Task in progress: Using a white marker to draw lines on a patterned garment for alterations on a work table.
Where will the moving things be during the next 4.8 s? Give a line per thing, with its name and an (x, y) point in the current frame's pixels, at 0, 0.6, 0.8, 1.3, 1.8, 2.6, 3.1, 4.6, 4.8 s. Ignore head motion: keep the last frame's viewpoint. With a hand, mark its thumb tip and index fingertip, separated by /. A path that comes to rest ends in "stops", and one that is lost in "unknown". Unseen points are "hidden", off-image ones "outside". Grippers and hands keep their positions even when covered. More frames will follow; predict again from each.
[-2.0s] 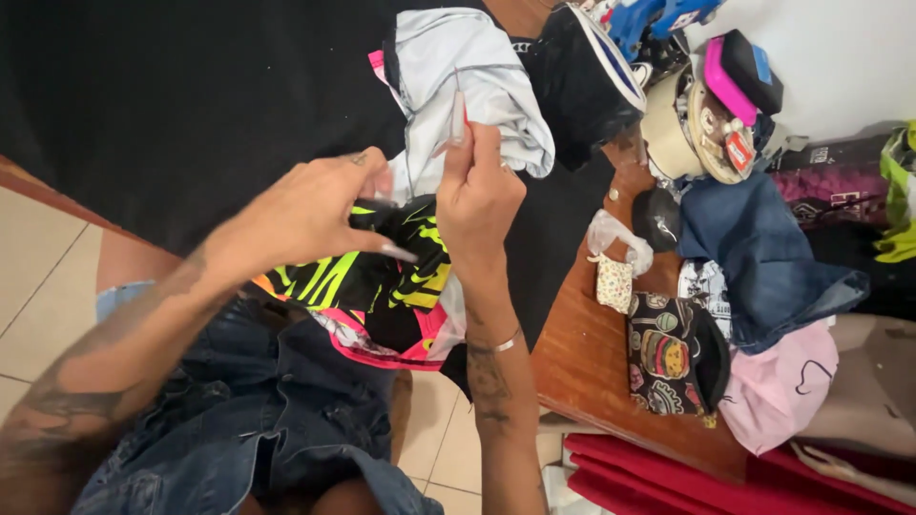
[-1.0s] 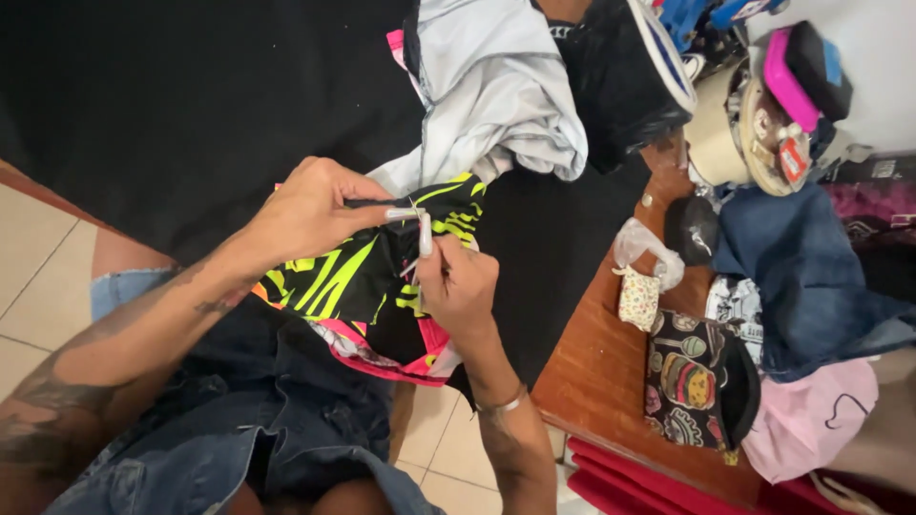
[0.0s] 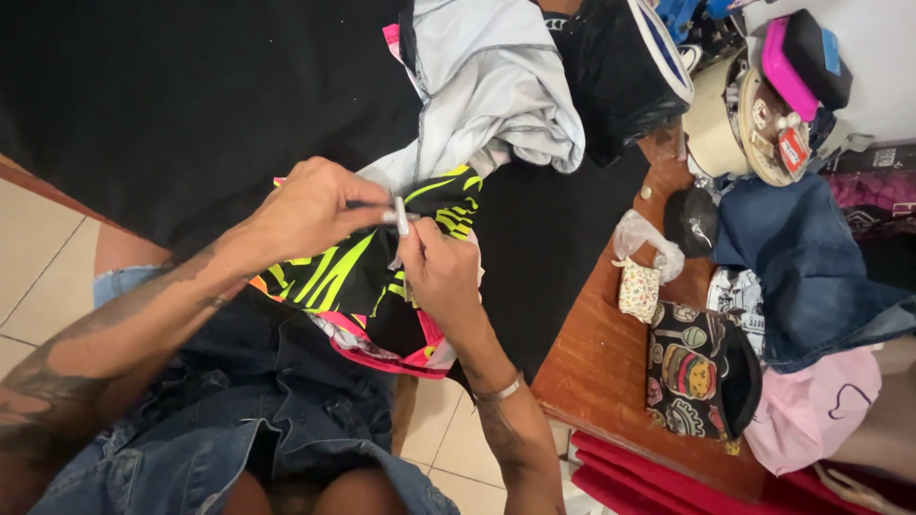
black and neon patterned garment with pale lining: (381, 257) (395, 255) (396, 246) (401, 254) (400, 248) (381, 241) (380, 241) (395, 247) (403, 247)
red-handled seam ripper: (402, 222) (423, 127) (480, 118) (469, 100) (480, 106) (403, 220) (402, 221) (475, 114) (494, 114)
left hand: (383, 216)/(396, 213) (383, 218)/(389, 203) (352, 203)/(347, 177) (418, 214)/(427, 161) (395, 200)/(387, 193) (388, 202)/(380, 201) (387, 202)/(383, 199) (336, 199)/(336, 186) (347, 189)/(337, 182)
right hand: (409, 226)/(411, 247) (425, 146)/(431, 132) (477, 135)/(486, 127) (472, 126)/(463, 123) (483, 126)/(481, 122) (411, 231)/(415, 252) (409, 229)/(410, 249) (479, 126)/(482, 119) (496, 134)/(500, 134)

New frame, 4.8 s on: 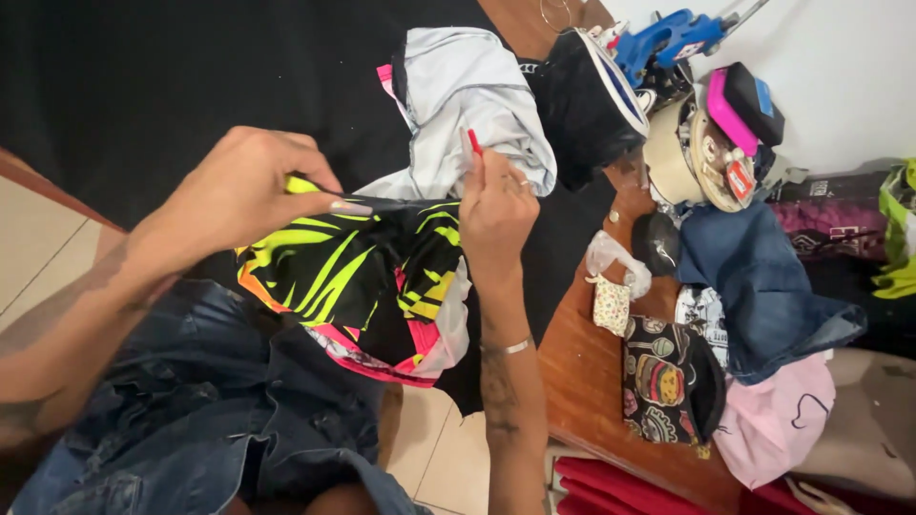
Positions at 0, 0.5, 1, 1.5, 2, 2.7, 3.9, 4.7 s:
black and neon patterned garment with pale lining: (394, 257) (399, 262) (399, 256) (398, 254) (391, 255) (367, 252) (379, 257) (396, 248)
red-handled seam ripper: (474, 142) (467, 121) (470, 111) (448, 105) (457, 120) (391, 235) (445, 135) (490, 106)
left hand: (343, 205)/(334, 199) (411, 229)/(393, 209) (399, 216)/(354, 203) (389, 221)/(403, 176) (380, 218)/(381, 209) (372, 219)/(376, 215) (356, 216)/(352, 201) (398, 202)/(405, 195)
right hand: (476, 158)/(479, 159) (471, 144)/(471, 136) (474, 129)/(466, 130) (458, 119)/(447, 140) (457, 135)/(452, 137) (398, 245)/(394, 265) (445, 147)/(454, 141) (489, 125)/(492, 118)

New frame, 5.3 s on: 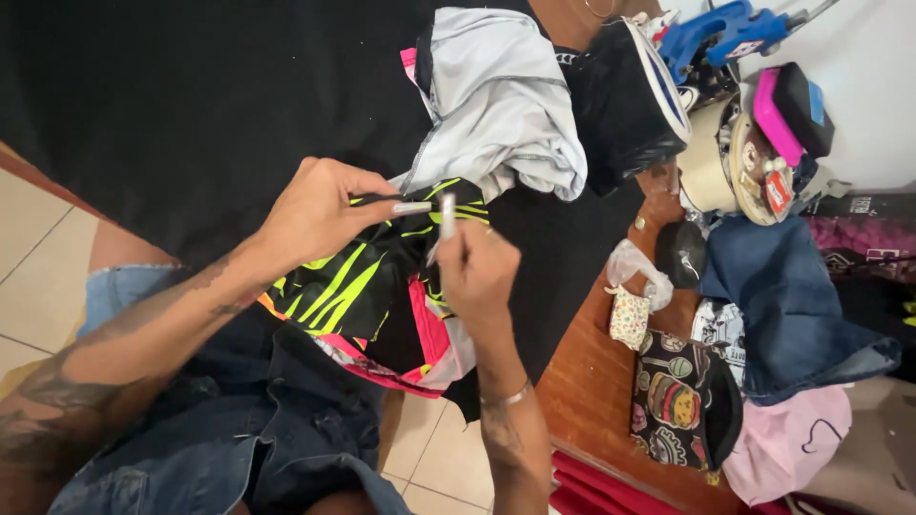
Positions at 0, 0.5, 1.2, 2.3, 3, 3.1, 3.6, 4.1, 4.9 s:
black and neon patterned garment with pale lining: (398, 255) (388, 256) (387, 255) (416, 255) (436, 249) (430, 253) (406, 251) (395, 255) (392, 258)
red-handled seam ripper: (447, 219) (412, 230) (412, 226) (526, 133) (521, 117) (509, 116) (453, 226) (418, 242) (415, 244)
left hand: (398, 211)/(402, 208) (390, 210)/(396, 205) (395, 215)/(401, 210) (378, 205)/(373, 202) (448, 208)/(457, 200) (432, 214)/(445, 208) (403, 217)/(405, 207) (405, 218)/(406, 215) (404, 221)/(412, 221)
right hand: (451, 230)/(446, 245) (421, 240)/(420, 268) (418, 232)/(417, 257) (525, 152)/(535, 141) (524, 132)/(536, 120) (514, 130)/(524, 122) (455, 242)/(449, 254) (421, 252)/(416, 277) (419, 254)/(417, 275)

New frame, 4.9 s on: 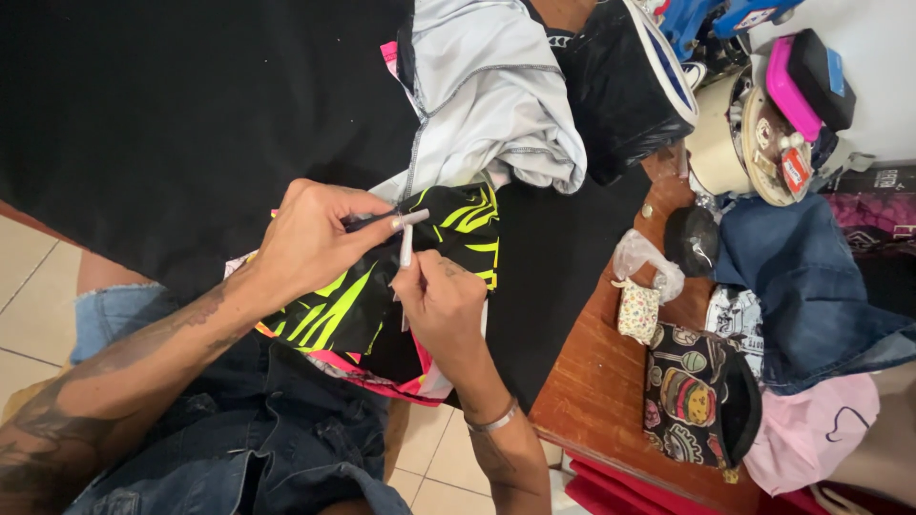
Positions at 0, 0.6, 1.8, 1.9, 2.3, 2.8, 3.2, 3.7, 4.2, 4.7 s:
black and neon patterned garment with pale lining: (382, 263) (382, 262) (395, 254) (394, 256) (415, 258) (421, 260) (413, 244) (404, 249) (398, 248) (387, 256)
red-handled seam ripper: (406, 248) (411, 235) (442, 122) (462, 123) (539, 127) (555, 87) (540, 72) (491, 65) (434, 217) (413, 228)
left hand: (393, 225)/(401, 223) (386, 221)/(397, 225) (365, 212)/(372, 196) (358, 211)/(352, 203) (390, 198)/(387, 189) (422, 218)/(408, 156) (407, 184)/(424, 133) (399, 192)/(401, 187) (394, 203)/(388, 200) (395, 200)/(392, 203)
right hand: (410, 257)/(410, 279) (414, 247)/(405, 282) (444, 146)/(450, 135) (461, 140)/(474, 126) (536, 152)/(543, 137) (554, 113)/(549, 101) (541, 99)/(531, 97) (487, 87)/(493, 77) (443, 234)/(434, 247) (421, 240)/(415, 257)

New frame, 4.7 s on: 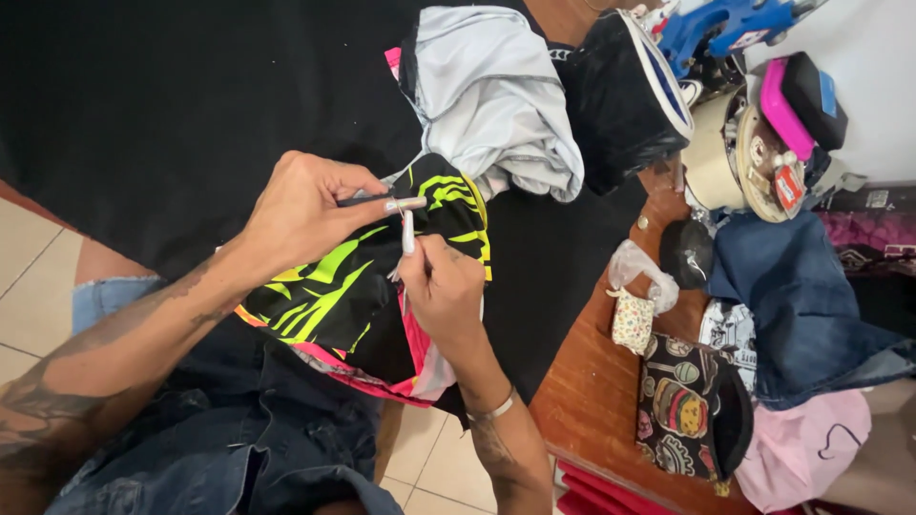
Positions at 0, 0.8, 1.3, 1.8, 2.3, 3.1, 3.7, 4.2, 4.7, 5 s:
black and neon patterned garment with pale lining: (381, 257) (379, 258) (385, 254) (400, 252) (414, 253) (398, 239) (395, 244) (390, 249) (394, 254) (400, 254)
red-handled seam ripper: (408, 232) (403, 222) (413, 124) (495, 108) (519, 107) (439, 218) (430, 224) (434, 208) (445, 130) (496, 127)
left hand: (390, 203)/(388, 206) (387, 214)/(392, 209) (378, 205)/(383, 191) (378, 202)/(371, 191) (430, 211)/(436, 195) (411, 205)/(419, 202) (414, 206)/(422, 208) (397, 203)/(407, 194) (387, 207)/(382, 195) (398, 201)/(371, 200)
right hand: (416, 244)/(410, 260) (411, 236)/(402, 255) (420, 148)/(426, 136) (493, 137)/(493, 126) (520, 132)/(518, 121) (442, 236)/(436, 252) (434, 237)/(425, 256) (433, 224)/(427, 247) (437, 146)/(440, 135) (495, 146)/(503, 141)

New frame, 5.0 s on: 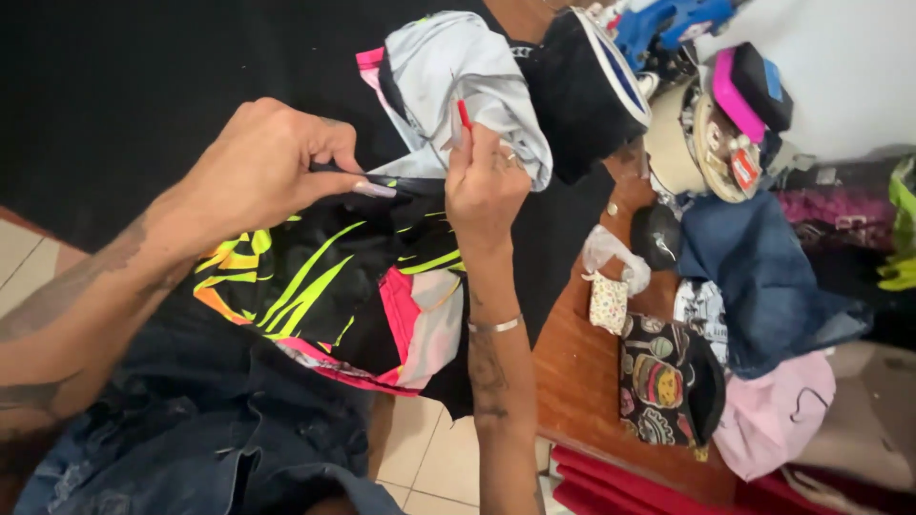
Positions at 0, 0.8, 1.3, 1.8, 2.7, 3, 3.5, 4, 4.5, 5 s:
black and neon patterned garment with pale lining: (379, 240) (415, 219) (403, 208) (400, 201) (402, 199) (401, 198) (402, 200) (402, 207) (415, 211) (401, 212)
red-handled seam ripper: (464, 114) (513, 97) (454, 191) (438, 183) (437, 184) (435, 184) (435, 185) (436, 185) (494, 133) (527, 105)
left hand: (374, 188)/(348, 188) (438, 174)/(442, 174) (428, 168)/(424, 168) (432, 159)/(430, 160) (432, 158)/(430, 161) (432, 157)/(431, 159) (428, 160)/(427, 163) (432, 177)/(431, 176) (437, 178)/(434, 170) (402, 149)/(400, 147)
right hand: (465, 133)/(471, 128) (518, 117)/(499, 131) (459, 211)/(447, 241) (442, 200)/(426, 230) (444, 204)/(426, 229) (440, 203)/(424, 228) (441, 207)/(427, 229) (441, 199)/(425, 223) (495, 143)/(499, 132) (524, 125)/(522, 120)

